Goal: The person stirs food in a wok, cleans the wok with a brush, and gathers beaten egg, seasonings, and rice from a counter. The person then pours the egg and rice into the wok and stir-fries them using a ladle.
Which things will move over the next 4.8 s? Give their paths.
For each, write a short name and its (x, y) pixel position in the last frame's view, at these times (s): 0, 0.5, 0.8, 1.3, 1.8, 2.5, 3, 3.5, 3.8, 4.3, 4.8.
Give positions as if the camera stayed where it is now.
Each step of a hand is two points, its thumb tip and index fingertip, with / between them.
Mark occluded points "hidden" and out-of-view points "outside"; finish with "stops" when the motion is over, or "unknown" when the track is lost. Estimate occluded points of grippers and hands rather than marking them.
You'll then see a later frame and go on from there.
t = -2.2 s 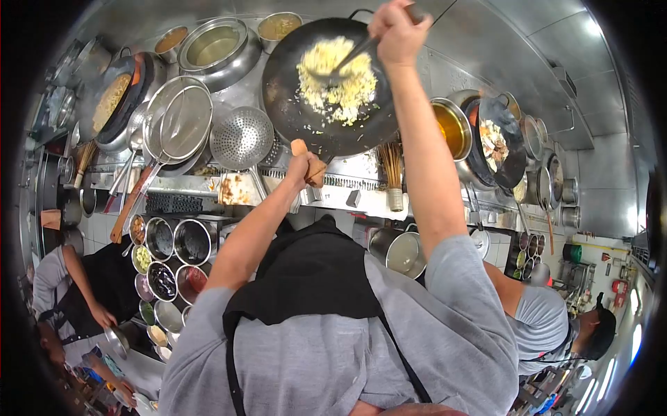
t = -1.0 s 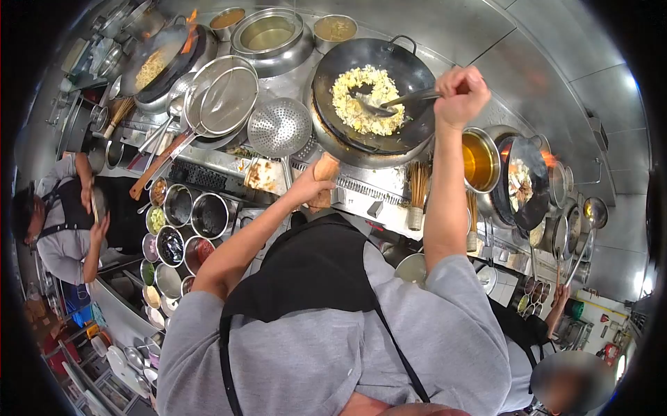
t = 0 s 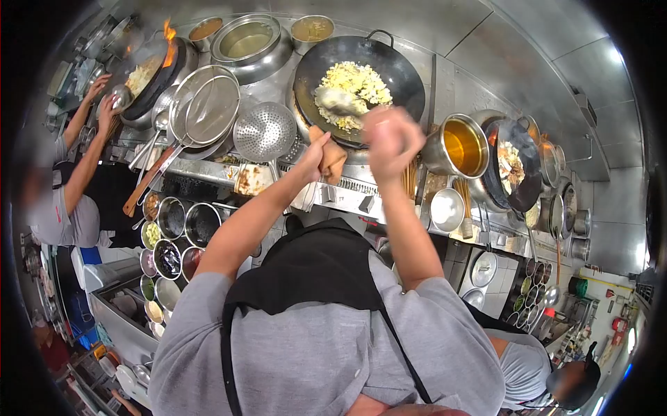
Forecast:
black wok: (359, 89) (353, 111) (355, 104) (357, 99) (354, 90) (354, 90) (358, 91) (354, 103) (352, 103) (354, 91) (359, 89)
long metal ladle: (361, 116) (407, 111) (394, 98) (400, 67) (393, 92) (415, 114) (401, 105) (386, 103) (369, 86) (372, 102) (386, 92)
orange-brown cloth: (329, 156) (350, 168) (325, 182) (325, 179) (332, 155) (293, 193) (344, 147) (324, 181) (331, 157) (335, 150) (265, 219)
left hand: (331, 131)/(341, 137) (351, 149)/(361, 152) (330, 176)/(334, 177) (330, 169)/(333, 167) (339, 143)/(341, 147) (298, 183)/(303, 182) (344, 136)/(349, 136) (328, 174)/(332, 176) (331, 141)/(336, 145) (337, 140)/(337, 141) (273, 212)/(282, 208)
right hand: (379, 121)/(372, 128) (486, 76)/(469, 88) (442, 100)/(430, 112) (483, 41)/(466, 61) (488, 140)/(459, 130) (475, 90)/(472, 98) (438, 61)/(439, 76) (415, 94)/(417, 110) (404, 34)/(407, 45) (558, 94)/(495, 96) (466, 82)/(444, 91)

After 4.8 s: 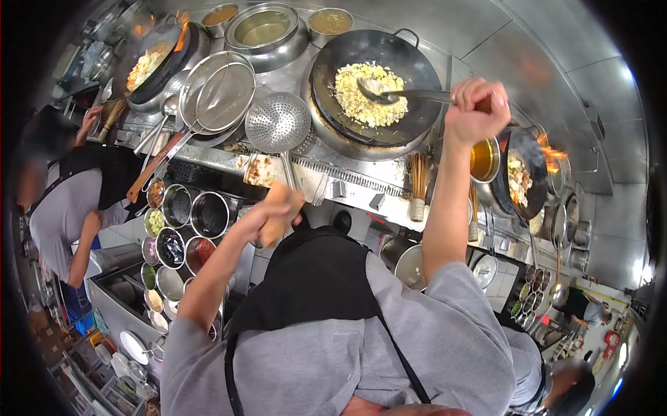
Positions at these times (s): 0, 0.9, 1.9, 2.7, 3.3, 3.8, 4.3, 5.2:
black wok: (376, 83) (376, 83) (368, 110) (376, 93) (374, 84) (374, 84) (381, 85) (381, 124)
long metal ladle: (419, 95) (410, 107) (422, 111) (417, 63) (419, 91) (415, 98) (385, 103) (427, 106)
orange-brown cloth: (278, 212) (275, 274) (367, 169) (336, 168) (341, 154) (298, 182) (354, 143) (353, 185)
left hand: (288, 206)/(296, 202) (279, 273)/(282, 276) (366, 150)/(375, 155) (343, 163)/(345, 164) (349, 135)/(354, 145) (304, 171)/(312, 172) (359, 123)/(365, 132) (355, 167)/(357, 174)
right hand: (498, 95)/(475, 100) (422, 109)/(414, 109) (485, 95)/(488, 106) (477, 40)/(480, 54) (527, 149)/(493, 135) (444, 83)/(437, 82) (409, 99)/(399, 106) (481, 48)/(477, 69)

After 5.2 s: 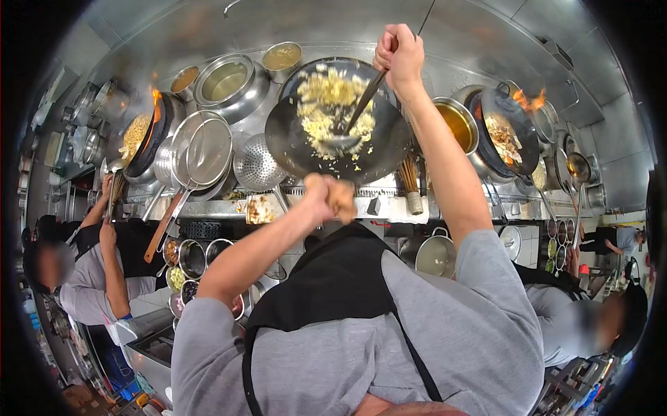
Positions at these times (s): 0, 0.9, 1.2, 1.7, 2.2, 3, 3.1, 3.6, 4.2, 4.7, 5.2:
black wok: (337, 133) (325, 108) (325, 108) (325, 108) (337, 104) (332, 134) (331, 133) (330, 111) (328, 102) (328, 102) (337, 103)
long metal ladle: (364, 102) (354, 103) (340, 102) (341, 99) (328, 123) (355, 100) (363, 106) (358, 116) (363, 97) (382, 103) (378, 114)
orange-brown cloth: (337, 197) (325, 182) (306, 207) (308, 211) (333, 162) (331, 215) (343, 206) (331, 176) (310, 199) (309, 192) (339, 160)
left hand: (334, 179)/(336, 185) (326, 164)/(340, 168) (303, 192)/(319, 190) (312, 199)/(319, 198) (331, 139)/(341, 146) (336, 203)/(339, 203) (340, 189)/(346, 192) (332, 168)/(335, 168) (310, 186)/(323, 184) (304, 173)/(315, 176) (334, 147)/(337, 149)
right hand: (389, 30)/(393, 49) (448, 104)/(425, 110) (406, 82)/(389, 94) (356, 68)/(355, 81) (346, 105)/(347, 120) (369, 77)/(378, 91) (378, 52)/(386, 61) (427, 65)/(421, 87) (425, 65)/(412, 78) (423, 69)/(429, 76) (392, 67)/(400, 80)

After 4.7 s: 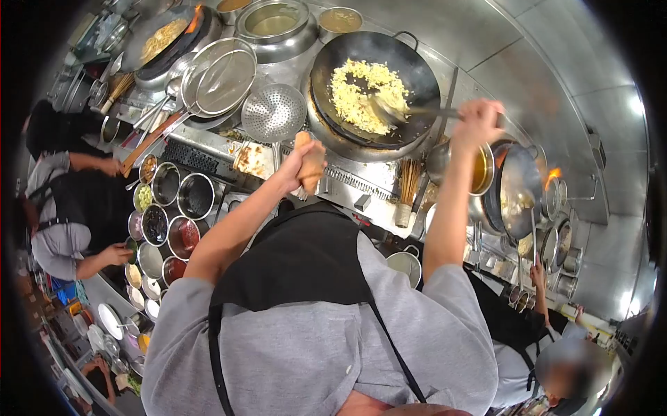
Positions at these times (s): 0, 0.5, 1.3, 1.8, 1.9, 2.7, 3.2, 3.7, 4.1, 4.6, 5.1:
long metal ladle: (426, 112) (424, 123) (394, 82) (427, 118) (449, 105) (442, 118) (409, 92) (400, 98) (390, 75) (377, 133) (385, 124)
orange-brown cloth: (310, 163) (351, 144) (339, 153) (344, 141) (341, 140) (287, 178) (351, 140) (329, 168) (334, 155) (343, 138) (314, 160)
left hand: (313, 142)/(322, 150) (352, 129)/(354, 132) (348, 141)/(346, 144) (349, 133)/(353, 136) (348, 127)/(351, 137) (292, 156)/(301, 158) (352, 123)/(357, 128) (335, 159)/(338, 159) (340, 145)/(340, 148) (347, 128)/(349, 130) (322, 147)/(328, 148)
right hand: (483, 101)/(485, 111) (462, 86)/(463, 102) (436, 43)/(437, 56) (577, 141)/(541, 145) (621, 212)/(578, 190) (497, 106)/(498, 120) (443, 61)/(442, 71) (432, 86)/(430, 101) (427, 42)/(420, 60) (388, 161)/(370, 159) (384, 176)/(393, 169)

